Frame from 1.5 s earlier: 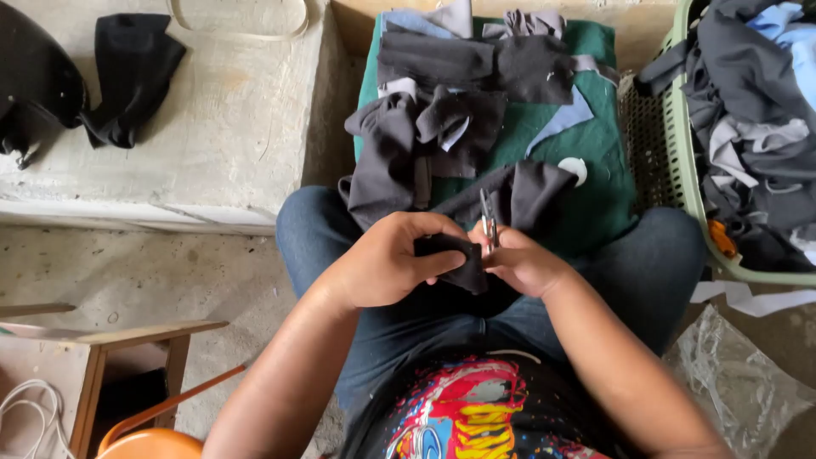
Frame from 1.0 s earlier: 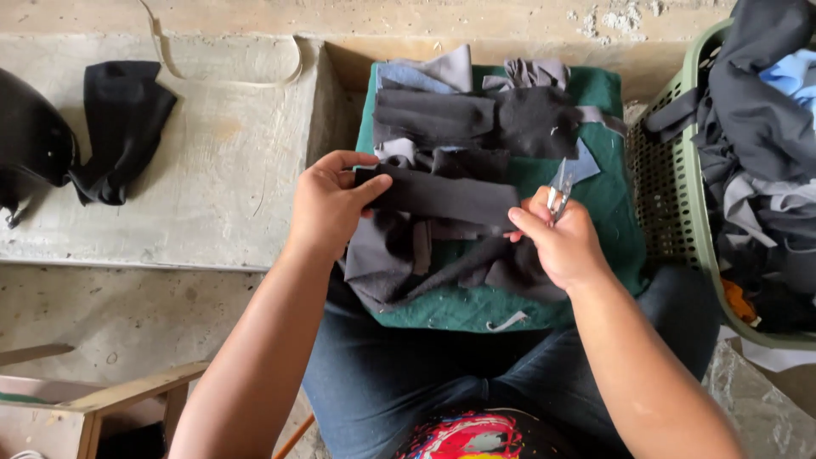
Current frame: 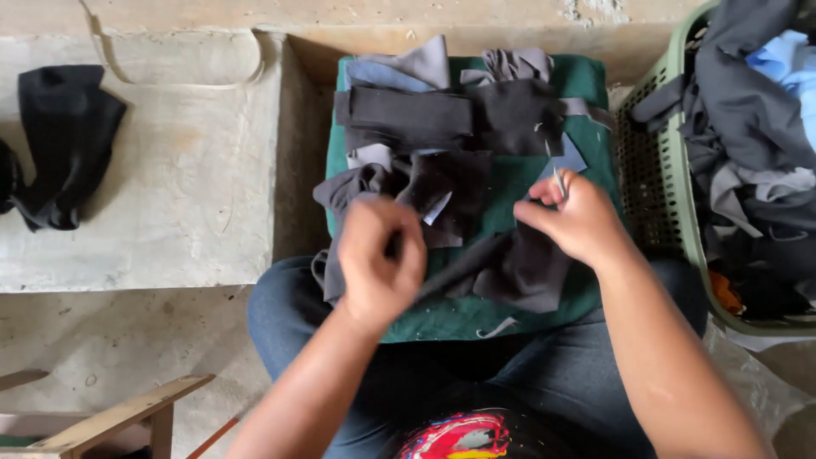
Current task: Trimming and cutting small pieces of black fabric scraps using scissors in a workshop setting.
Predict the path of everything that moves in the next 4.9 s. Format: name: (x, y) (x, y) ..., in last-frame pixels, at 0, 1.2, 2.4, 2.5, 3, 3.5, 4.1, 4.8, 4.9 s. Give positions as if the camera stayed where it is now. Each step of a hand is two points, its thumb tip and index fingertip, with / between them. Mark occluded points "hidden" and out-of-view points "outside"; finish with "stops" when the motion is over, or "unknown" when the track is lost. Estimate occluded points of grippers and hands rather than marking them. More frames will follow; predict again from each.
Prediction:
metal thread snips: (557, 172) (542, 351) (591, 364) (594, 352) (666, 324) (547, 356) (580, 387) (529, 398) (531, 394)
long dark gray fabric scrap: (520, 268) (480, 341) (503, 402) (506, 401) (452, 363) (437, 383) (459, 414) (462, 430) (459, 438)
left hand: (412, 226)/(420, 226) (472, 371)/(444, 325) (503, 445)/(500, 433) outside/(514, 444) (398, 381)/(419, 370) (451, 427)/(436, 370) (386, 360)/(413, 358) (458, 420)/(472, 412) (457, 416)/(474, 410)
right hand: (517, 212)/(546, 206) (511, 369)/(535, 374) (523, 385)/(568, 379) (524, 371)/(567, 371) (607, 313)/(628, 337) (477, 402)/(492, 348) (525, 408)/(568, 414) (487, 436)/(526, 414) (489, 432)/(525, 417)

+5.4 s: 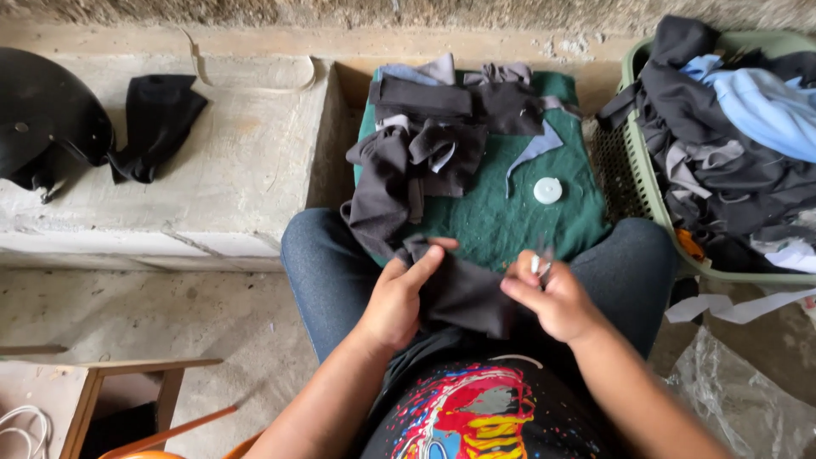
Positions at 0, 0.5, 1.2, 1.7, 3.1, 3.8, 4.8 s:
metal thread snips: (541, 263) (553, 239) (544, 235) (590, 189) (533, 298) (531, 315) (540, 328)
long dark gray fabric scrap: (462, 293) (494, 300) (522, 302) (518, 297) (470, 302) stops
left hand: (439, 250)/(456, 245) (460, 298)/(432, 244) (492, 296)/(497, 287) (463, 297)/(469, 293) (481, 309)/(468, 259) (482, 311)/(482, 301) (495, 320)/(489, 279)
right hand: (499, 284)/(530, 287) (512, 270)/(557, 267) (519, 299)/(551, 271) (547, 226)/(592, 219) (489, 321)/(534, 317) (546, 323)/(532, 328) (544, 335)/(539, 326)

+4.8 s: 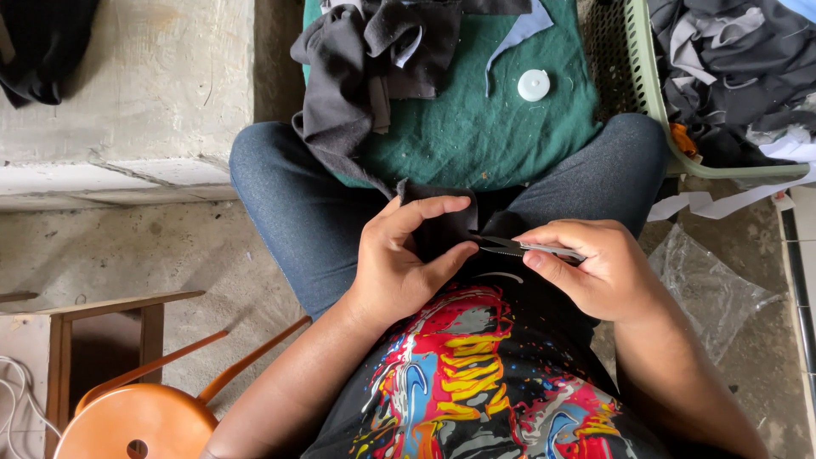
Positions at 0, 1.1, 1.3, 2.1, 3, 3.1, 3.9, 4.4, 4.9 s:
metal thread snips: (520, 247) (504, 248) stops
right hand: (525, 255)/(519, 245) (511, 244)/(499, 247) stops

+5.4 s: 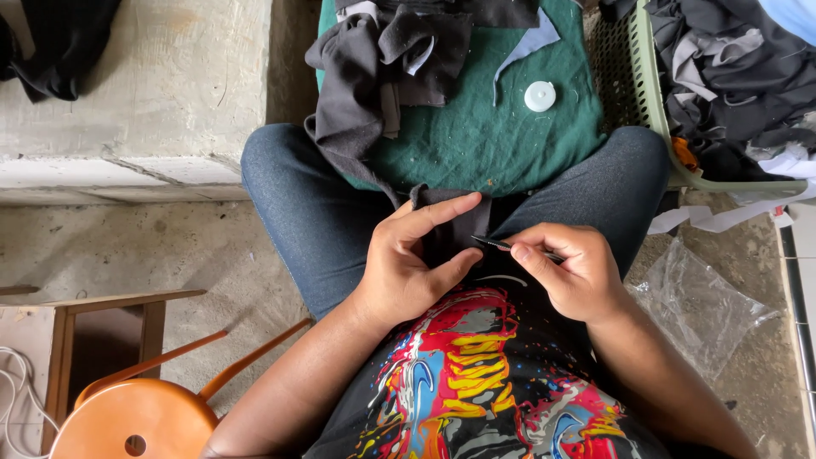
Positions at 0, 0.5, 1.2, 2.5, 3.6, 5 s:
right hand: (513, 241)/(501, 249) (512, 241)/(500, 247) (510, 244)/(501, 249) (503, 247)/(496, 258) stops

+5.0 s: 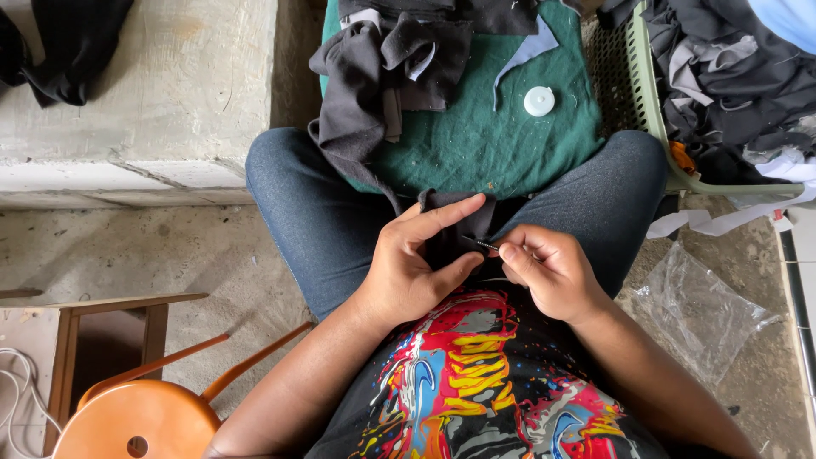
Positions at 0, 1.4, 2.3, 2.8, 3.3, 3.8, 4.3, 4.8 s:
metal thread snips: (495, 249) (519, 234) (494, 252) stops
right hand: (505, 247)/(497, 266) (495, 242)/(485, 230) (501, 259)/(499, 250) (496, 259)/(495, 251) (497, 261)/(497, 254) (501, 261)/(498, 253) (495, 259)/(495, 256) (500, 257)/(495, 259)

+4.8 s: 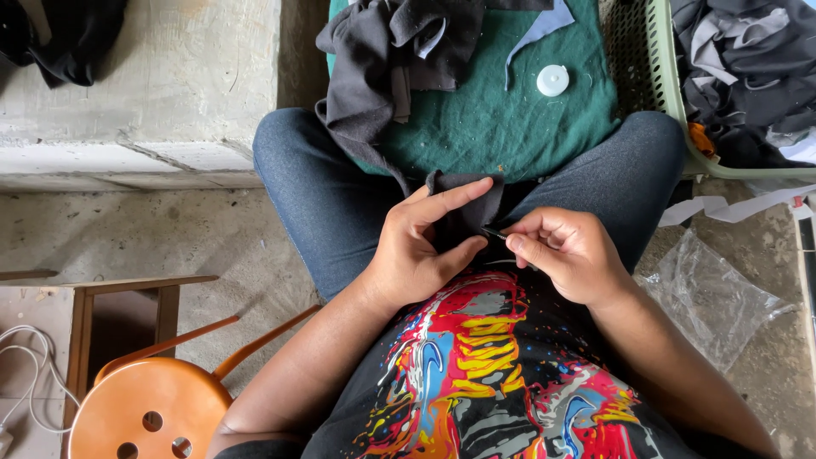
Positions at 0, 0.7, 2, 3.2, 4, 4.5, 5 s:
metal thread snips: (502, 236) (500, 237) (515, 236) (531, 247) (525, 244) (521, 249) (518, 244)
left hand: (485, 239)/(486, 176) (485, 239)/(487, 176) (467, 244)/(460, 177) (495, 260)/(498, 225) (494, 252)/(494, 223) (496, 253)/(493, 240) (492, 246)/(490, 214)
right hand: (510, 237)/(505, 240) (508, 240)/(503, 240) (518, 242)/(515, 239) (500, 260)/(509, 227) (501, 255)/(511, 235) (502, 249)/(496, 247) (504, 244)/(495, 254)

